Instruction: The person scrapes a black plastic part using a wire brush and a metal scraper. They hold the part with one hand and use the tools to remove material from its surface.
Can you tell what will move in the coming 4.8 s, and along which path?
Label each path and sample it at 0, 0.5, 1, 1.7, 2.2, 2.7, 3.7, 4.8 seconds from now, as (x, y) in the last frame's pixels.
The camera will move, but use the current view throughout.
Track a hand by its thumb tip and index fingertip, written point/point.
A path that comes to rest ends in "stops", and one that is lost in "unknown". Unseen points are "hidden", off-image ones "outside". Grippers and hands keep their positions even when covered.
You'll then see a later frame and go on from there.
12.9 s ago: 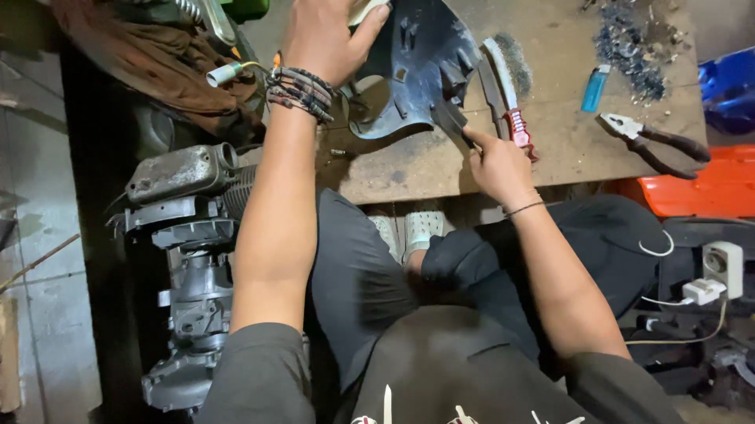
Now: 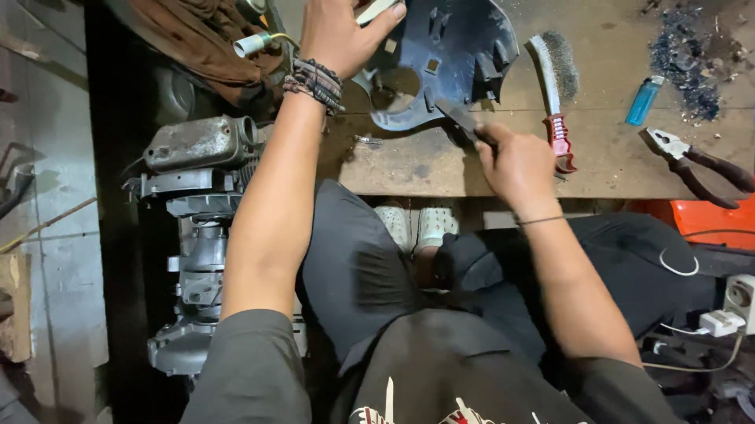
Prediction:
left hand: (394, 10)/outside (401, 7)/outside (407, 12)/outside (408, 9)/outside (414, 6)/outside (419, 10)/outside (417, 25)/outside (409, 14)/(398, 1)
right hand: (482, 144)/(483, 132) (476, 153)/(473, 140) (478, 156)/(482, 155) (480, 156)/(487, 154) (474, 150)/(480, 140) (478, 160)/(484, 144) (469, 155)/(470, 140) (476, 158)/(479, 142)

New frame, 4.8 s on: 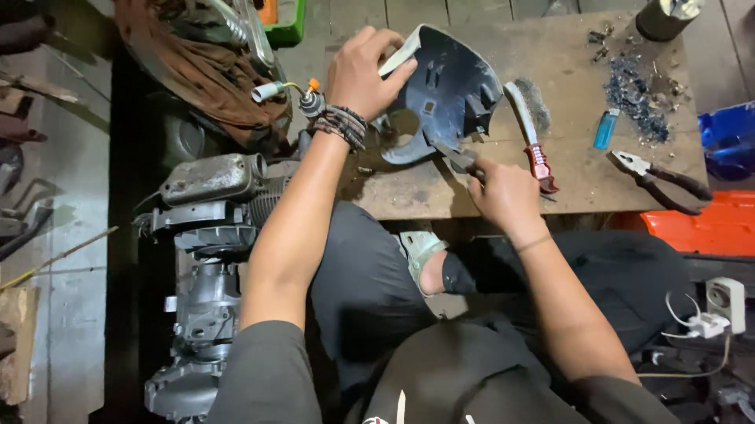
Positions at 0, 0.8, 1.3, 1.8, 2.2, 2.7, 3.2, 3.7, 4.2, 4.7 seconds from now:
dark-handled scraping knife: (460, 161) (457, 156) (451, 158) (449, 153) (455, 150) (467, 163) (467, 165) (466, 162) (470, 163) (480, 159)
right hand: (472, 178)/(473, 165) (468, 175)/(475, 166) (464, 181)/(465, 170) (462, 177)/(469, 171) (467, 171)/(471, 163) (484, 186)/(483, 180) (480, 186)/(481, 180) (475, 180)/(478, 175) (482, 183)/(484, 179) (493, 175)/(490, 173)

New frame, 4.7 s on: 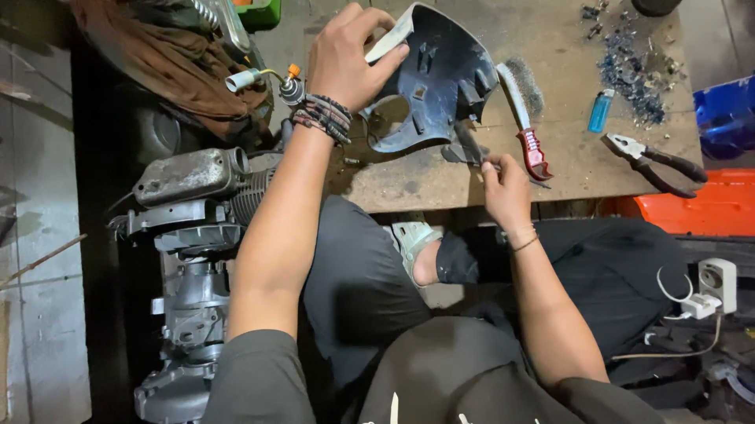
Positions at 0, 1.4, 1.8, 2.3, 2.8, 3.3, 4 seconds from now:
left hand: (403, 45)/(389, 34) (407, 44)/(396, 30) (409, 44)/(395, 32) (411, 47)/(401, 35) (396, 48)/(386, 39) (402, 37)/(389, 22) (410, 36)/(397, 19)
right hand: (486, 164)/(483, 162) (489, 156)/(490, 155) (484, 165)/(486, 164) (481, 177)/(482, 171) (473, 173)/(477, 167) (480, 168)/(484, 162) (486, 162)/(485, 162)

